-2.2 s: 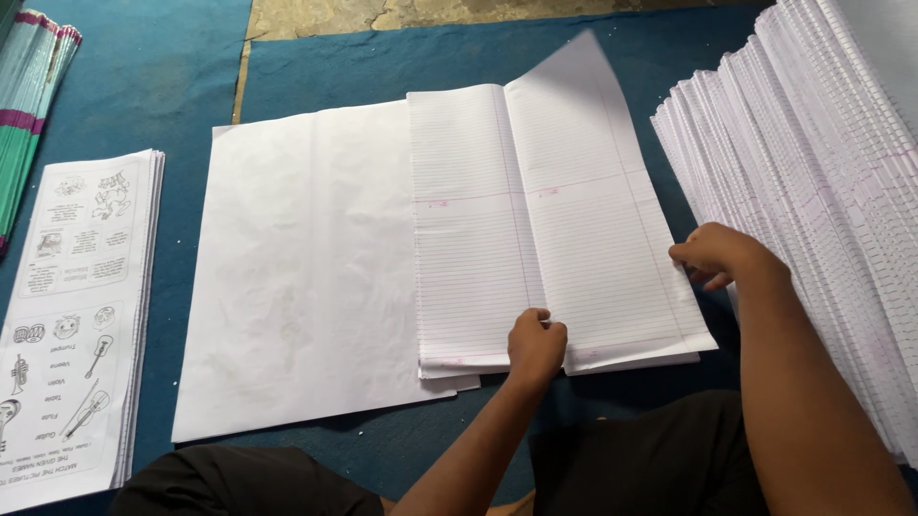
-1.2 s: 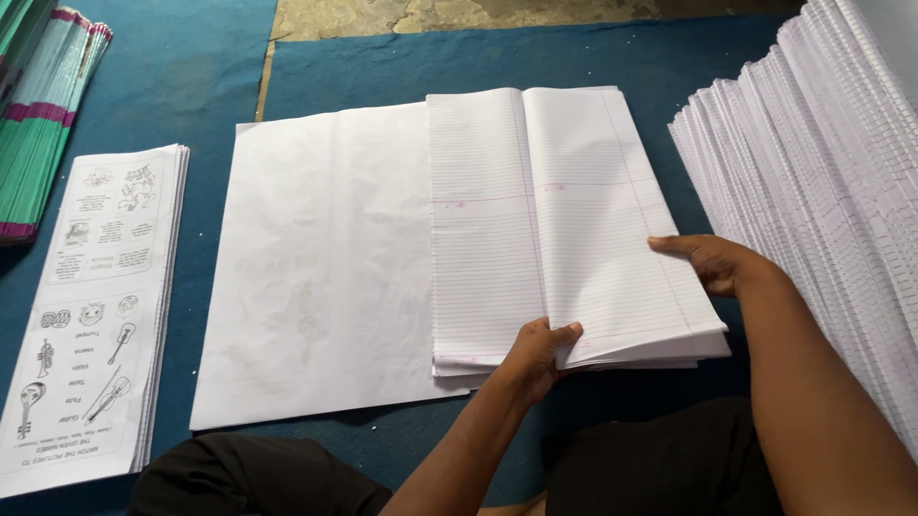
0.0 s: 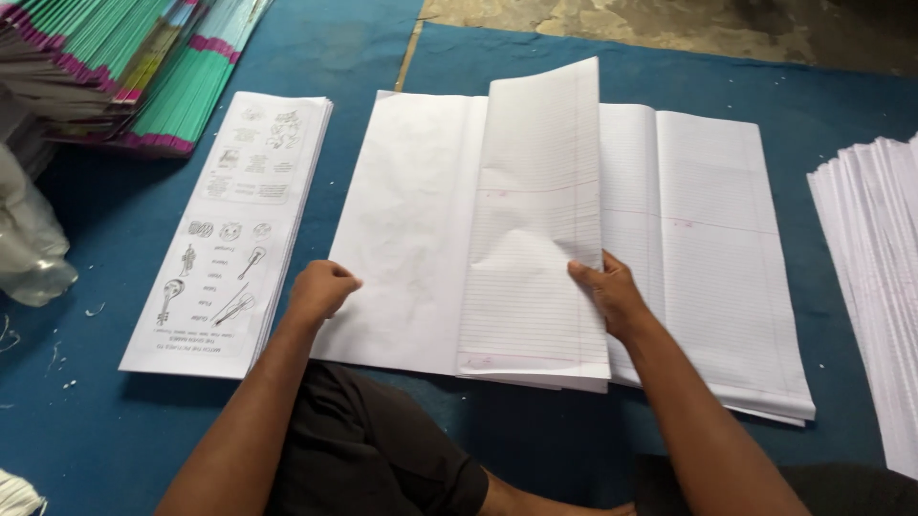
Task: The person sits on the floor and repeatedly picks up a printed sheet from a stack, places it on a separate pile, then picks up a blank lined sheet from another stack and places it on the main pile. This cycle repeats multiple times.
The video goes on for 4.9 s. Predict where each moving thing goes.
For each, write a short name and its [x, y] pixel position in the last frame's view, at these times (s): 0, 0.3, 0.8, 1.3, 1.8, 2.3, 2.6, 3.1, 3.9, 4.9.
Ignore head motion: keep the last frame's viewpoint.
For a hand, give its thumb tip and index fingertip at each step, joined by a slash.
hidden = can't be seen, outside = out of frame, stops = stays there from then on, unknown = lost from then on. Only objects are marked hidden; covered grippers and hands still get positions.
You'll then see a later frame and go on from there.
folded lined paper bundle: [538, 229] [515, 237] [513, 238] [512, 237] [511, 239] [514, 239] [517, 239] [521, 240] [553, 266] hidden
white cover sheet with printed pictures: [452, 234] [435, 235] [428, 236] [430, 235] [416, 236] [415, 225] [435, 224] [461, 236] [504, 233] [513, 224]
left hand: [360, 284]/[348, 285] [340, 305]/[320, 303] [332, 300]/[323, 302] [336, 293]/[326, 295] [354, 273]/[350, 273] [394, 274]/[402, 269] [440, 284]/[448, 278] [486, 297]/[485, 281] [540, 328]/[526, 330] [541, 338]/[531, 336]
right hand: [569, 263]/[566, 253] [544, 271]/[545, 263] [542, 274]/[543, 266] [540, 274]/[543, 267] [540, 274]/[541, 265] [540, 273]/[542, 264] [539, 271]/[541, 263] [539, 271]/[539, 262] [563, 245]/[549, 257] [561, 253]/[558, 258]

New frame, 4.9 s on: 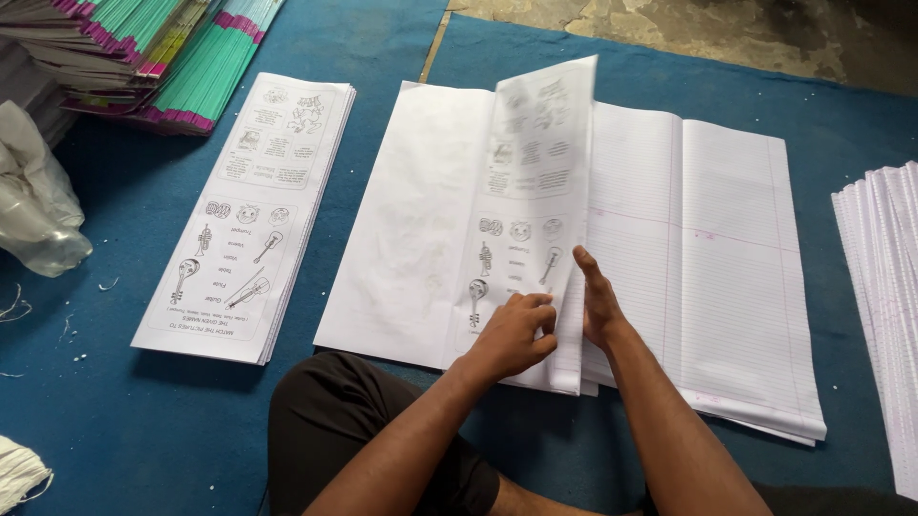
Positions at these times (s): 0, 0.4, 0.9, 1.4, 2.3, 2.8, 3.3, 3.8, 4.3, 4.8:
white cover sheet with printed pictures: [531, 222] [527, 231] [527, 236] [528, 238] [466, 203] [471, 213] [486, 197] [509, 117] [534, 81] [543, 100]
left hand: [552, 339]/[542, 337] [560, 326]/[548, 327] [462, 253]/[467, 256] [489, 267]/[491, 261] [424, 229]/[439, 230] [441, 248]/[441, 242] [430, 231]/[447, 231] [443, 117]/[457, 117] [461, 124]/[475, 123] [459, 184]/[469, 190]
right hand: [578, 255]/[570, 260] [557, 272]/[559, 272] [564, 274]/[560, 272] [563, 271]/[559, 270] [546, 237]/[538, 253] [520, 249]/[537, 252] [542, 268]/[540, 239] [553, 240]/[558, 209] [566, 135]/[582, 109] [567, 172]/[572, 155]

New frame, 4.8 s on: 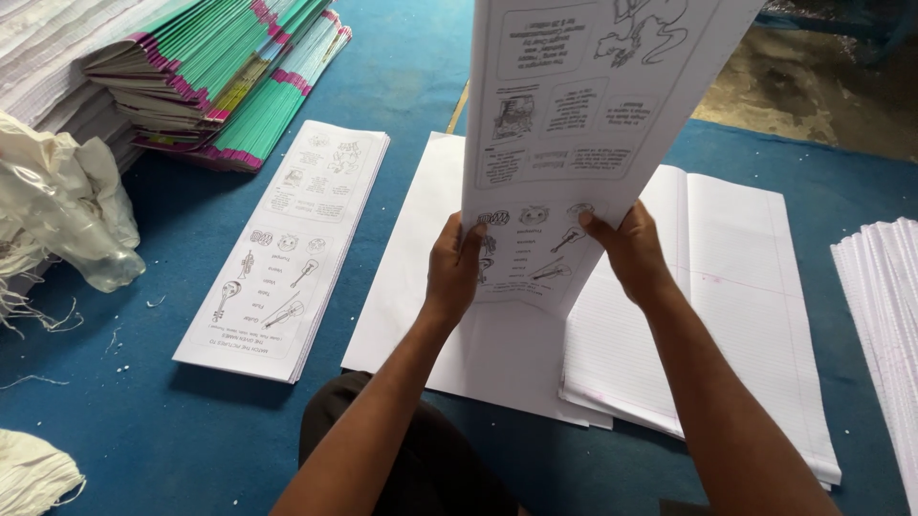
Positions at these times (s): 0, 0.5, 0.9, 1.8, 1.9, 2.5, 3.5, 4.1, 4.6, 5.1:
white cover sheet with printed pictures: [559, 151] [564, 143] [564, 138] [523, 137] [490, 135] [308, 206] [296, 237] [294, 242] [285, 240] [286, 244]
left hand: [481, 223]/[489, 229] [484, 218]/[483, 210] [485, 217]/[491, 229] [446, 214]/[449, 220] [412, 198]/[413, 197] [226, 235]/[223, 230] [219, 268]/[214, 258] [218, 271]/[220, 251] [287, 257]/[268, 209] [451, 273]/[450, 248]
right hand: [581, 215]/[585, 200] [580, 214]/[585, 194] [581, 217]/[585, 203] [538, 234]/[536, 222] [504, 225]/[500, 215] [305, 261]/[311, 248] [287, 283]/[322, 249] [289, 287]/[339, 247] [321, 290]/[343, 255] [460, 271]/[467, 270]

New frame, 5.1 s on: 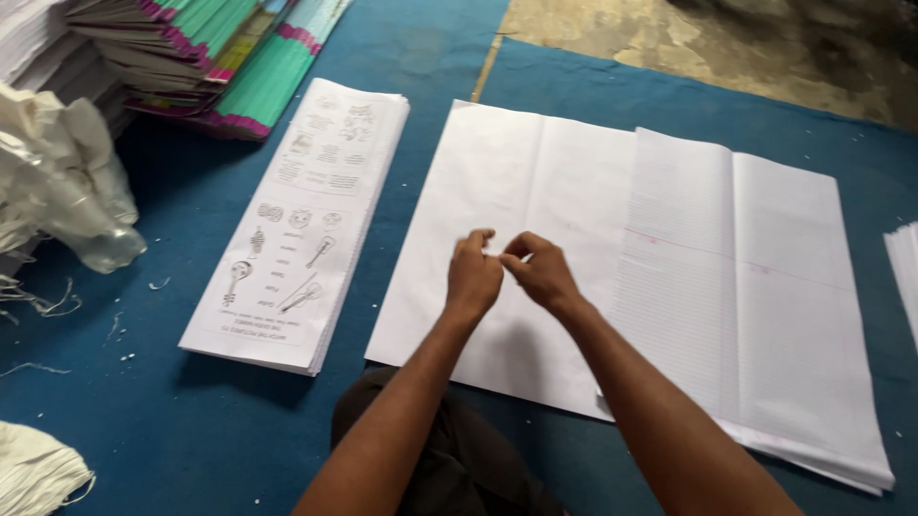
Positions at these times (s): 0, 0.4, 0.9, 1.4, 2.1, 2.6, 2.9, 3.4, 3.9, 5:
left hand: [494, 258]/[492, 231] [594, 332]/[586, 314] [622, 346]/[612, 332] [619, 347]/[609, 337] [619, 352]/[611, 340] [622, 382]/[632, 353] [626, 375]/[626, 366] [627, 376]/[623, 371] [629, 378]/[628, 365] [629, 352]/[616, 344]
right hand: [503, 256]/[508, 255] [637, 309]/[644, 313] [643, 423]/[643, 374] [646, 406]/[649, 386] [651, 408]/[649, 385] [657, 398]/[653, 385] [652, 398]/[651, 384] [655, 393]/[656, 387] [664, 389]/[659, 376] [662, 367]/[655, 367]

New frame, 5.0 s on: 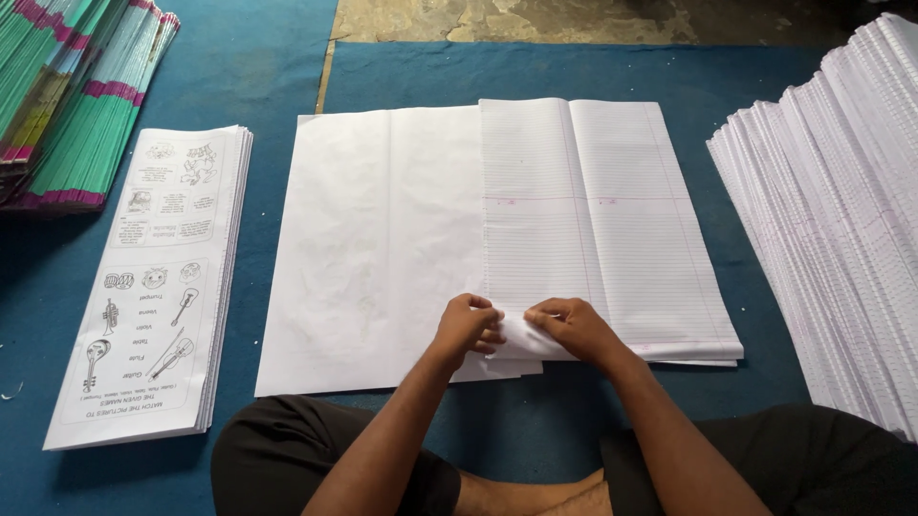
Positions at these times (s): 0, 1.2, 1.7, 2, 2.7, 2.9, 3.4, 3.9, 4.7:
folded lined paper bundle: hidden outside outside outside outside outside outside outside [707, 152]
left hand: [500, 313]/[493, 309] [504, 309]/[503, 301] [506, 310]/[506, 304] [503, 310]/[506, 306] [502, 310]/[506, 306] [503, 310]/[506, 306] [507, 306]/[512, 303] [506, 307]/[510, 302] [500, 304]/[501, 297]
right hand: [530, 317]/[530, 320] [685, 226]/[697, 223] [802, 190]/[846, 142] [897, 167]/outside outside outside outside [912, 211]/outside [722, 169]/[727, 142]

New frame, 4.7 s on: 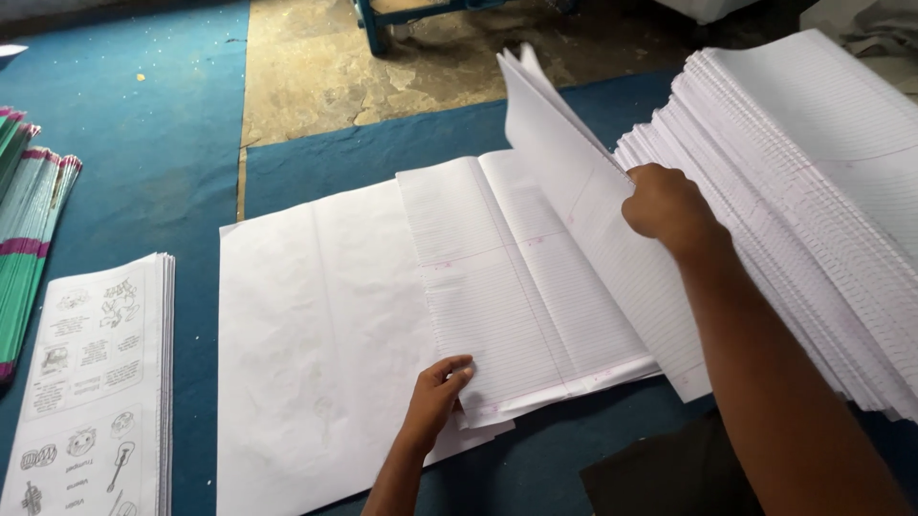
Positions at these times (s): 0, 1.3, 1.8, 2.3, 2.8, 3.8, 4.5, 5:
folded lined paper bundle: [610, 222] [595, 240] [590, 239] [587, 240] [589, 243] [588, 248] [583, 257] [543, 267]
left hand: [469, 369]/[470, 360] [464, 386]/[461, 360] [463, 387]/[460, 360] [462, 386]/[459, 359] [464, 387]/[460, 360] [465, 388]/[461, 360] [479, 367]/[471, 347] [574, 335]/[519, 283]
right hand: [641, 202]/[640, 175] [619, 244]/[630, 224] [617, 245]/[623, 220] [617, 248]/[624, 222] [617, 251]/[624, 227] [616, 255]/[625, 230] [602, 245]/[614, 225] [537, 292]/[565, 296]

